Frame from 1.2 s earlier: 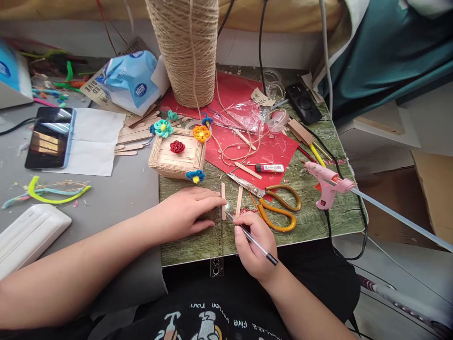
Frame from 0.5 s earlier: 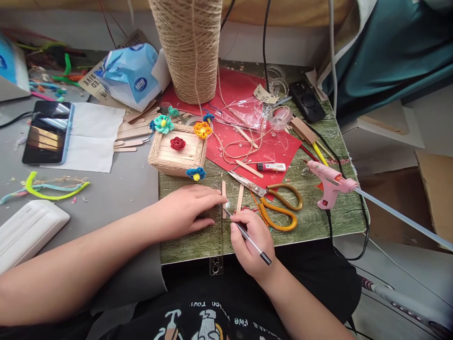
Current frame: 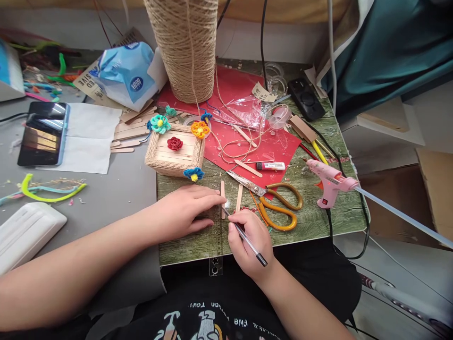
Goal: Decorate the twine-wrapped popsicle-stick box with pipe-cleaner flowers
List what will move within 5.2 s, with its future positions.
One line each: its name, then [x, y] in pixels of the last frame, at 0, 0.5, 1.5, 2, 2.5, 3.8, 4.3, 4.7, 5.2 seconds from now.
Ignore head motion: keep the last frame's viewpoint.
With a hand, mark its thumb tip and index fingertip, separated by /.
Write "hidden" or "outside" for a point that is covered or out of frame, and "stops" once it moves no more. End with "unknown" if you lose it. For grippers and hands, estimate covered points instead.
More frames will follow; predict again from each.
clear pen with black cap: [246, 238] [245, 239] [247, 239] [248, 239] [252, 243] [239, 239] [239, 252] [259, 223] [232, 227]
wooden popsicle stick: [223, 199] [223, 199] [223, 199] [223, 199] [223, 199] [197, 200] [208, 203] [224, 217] [222, 209]
left hand: [211, 221]/[226, 203] [211, 221]/[226, 203] [211, 221]/[226, 203] [212, 221]/[226, 203] [212, 221]/[226, 202] [191, 199]/[186, 201] [204, 209]/[198, 212] [216, 225]/[212, 224] [211, 219]/[213, 208]
right hand: [232, 227]/[229, 221] [233, 228]/[229, 222] [234, 227]/[231, 222] [235, 227]/[231, 221] [240, 232]/[234, 223] [231, 226]/[226, 220] [228, 239]/[222, 235] [230, 210]/[239, 204] [221, 225]/[219, 214]

